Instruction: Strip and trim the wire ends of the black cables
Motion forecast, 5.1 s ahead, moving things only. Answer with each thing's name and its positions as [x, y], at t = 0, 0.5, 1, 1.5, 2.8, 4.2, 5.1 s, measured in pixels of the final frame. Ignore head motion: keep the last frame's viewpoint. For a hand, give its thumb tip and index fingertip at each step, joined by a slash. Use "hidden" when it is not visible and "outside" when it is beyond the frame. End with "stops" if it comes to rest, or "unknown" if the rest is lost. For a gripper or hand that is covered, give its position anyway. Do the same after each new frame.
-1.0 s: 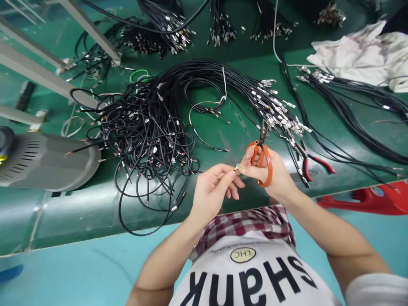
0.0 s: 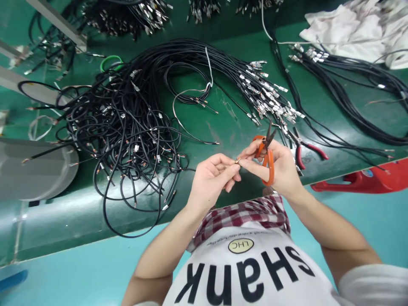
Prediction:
orange-handled scissors: [265, 155] [266, 156] [260, 158] [248, 163] [248, 164] [249, 167] [265, 157]
short black cable: [235, 162] [236, 163] [236, 164] [225, 161] [225, 165] [226, 168] [238, 170]
left hand: [240, 165]/[235, 168] [240, 164]/[235, 169] [237, 168]/[241, 155] [225, 163]/[227, 153] [228, 167]/[231, 157] [229, 170]/[231, 160] [242, 174]/[232, 163]
right hand: [240, 167]/[249, 156] [240, 166]/[251, 157] [240, 165]/[248, 160] [243, 169]/[251, 159] [243, 166]/[256, 162] [243, 172]/[258, 163] [244, 173]/[251, 162]

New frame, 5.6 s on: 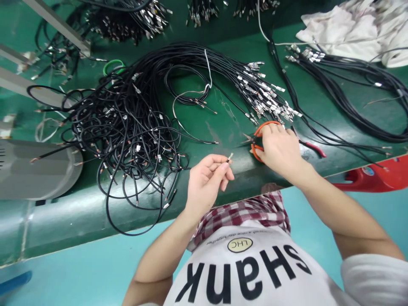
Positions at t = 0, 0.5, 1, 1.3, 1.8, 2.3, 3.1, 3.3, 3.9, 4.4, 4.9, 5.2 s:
left hand: [229, 162]/[230, 164] [234, 163]/[230, 167] [229, 162]/[226, 163] [228, 163]/[224, 164] [234, 165]/[233, 149] [227, 157]/[224, 158] [230, 158]/[228, 159] [230, 158]/[227, 159] [229, 158]/[226, 161] [228, 160]/[226, 162] [226, 155]/[223, 158] [226, 152]/[224, 159]
right hand: [256, 147]/[261, 135] [234, 159]/[234, 158] [233, 162]/[233, 162] [232, 161]/[232, 156] [232, 160]/[233, 161] [241, 157]/[241, 159] [243, 163]/[241, 159] [242, 166]/[234, 169] [237, 164]/[245, 156] [236, 161]/[235, 164] [236, 165]/[231, 167] [231, 166]/[231, 165]

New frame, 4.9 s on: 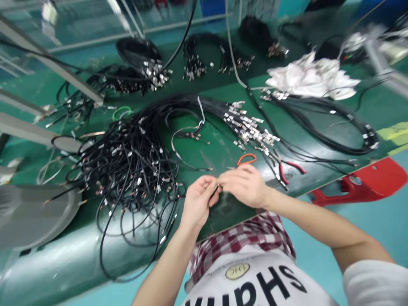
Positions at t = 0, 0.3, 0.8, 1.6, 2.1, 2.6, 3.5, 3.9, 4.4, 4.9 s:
short black cable: [217, 187] [214, 188] [213, 190] [210, 191] [216, 194] [206, 194] [207, 187] [207, 186] [207, 184] [209, 187]
left hand: [217, 182]/[215, 185] [217, 179]/[217, 185] [217, 181]/[216, 188] [209, 184]/[210, 187] [214, 192]/[220, 193] [204, 186]/[207, 187] [206, 182]/[206, 185] [207, 182]/[207, 185] [206, 179]/[206, 182] [208, 184]/[208, 185]
right hand: [226, 190]/[222, 192] [222, 191]/[223, 191] [222, 188]/[223, 191] [220, 195]/[216, 196] [217, 190]/[229, 183] [223, 192]/[210, 196] [218, 187]/[215, 187] [215, 185]/[214, 188] [217, 184]/[216, 184] [214, 183]/[216, 183]

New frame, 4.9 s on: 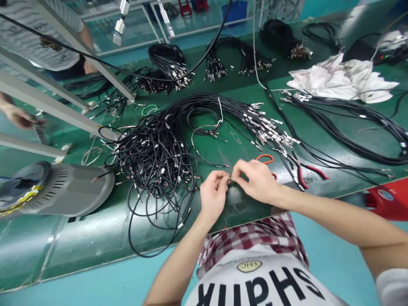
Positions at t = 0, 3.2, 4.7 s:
short black cable: [229, 180] outside [276, 175]
left hand: [229, 177]/[228, 178] [290, 75]/[304, 51] [241, 202]/[242, 196]
right hand: [234, 177]/[236, 177] outside [279, 182]/[273, 171]

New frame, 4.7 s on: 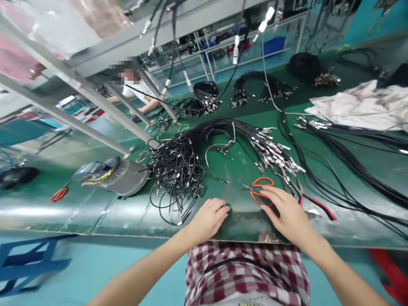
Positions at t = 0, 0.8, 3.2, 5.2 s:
short black cable: [264, 198] [256, 201] [256, 199] [217, 218]
left hand: [226, 215]/[230, 210] [178, 191]/[182, 188] [161, 146]/[168, 134] [209, 221]/[217, 218]
right hand: [265, 205]/[261, 193] [251, 202]/[253, 193] [253, 208]/[250, 203] unknown

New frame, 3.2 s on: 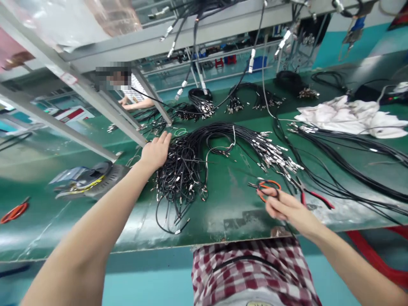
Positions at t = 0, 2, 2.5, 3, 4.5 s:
short black cable: [273, 192] [235, 215] [234, 211] [232, 206] [221, 195]
left hand: [167, 147]/[175, 135] [226, 220]/[234, 216] [229, 218]/[235, 217] [232, 221]/[234, 222] [250, 218]/[259, 207]

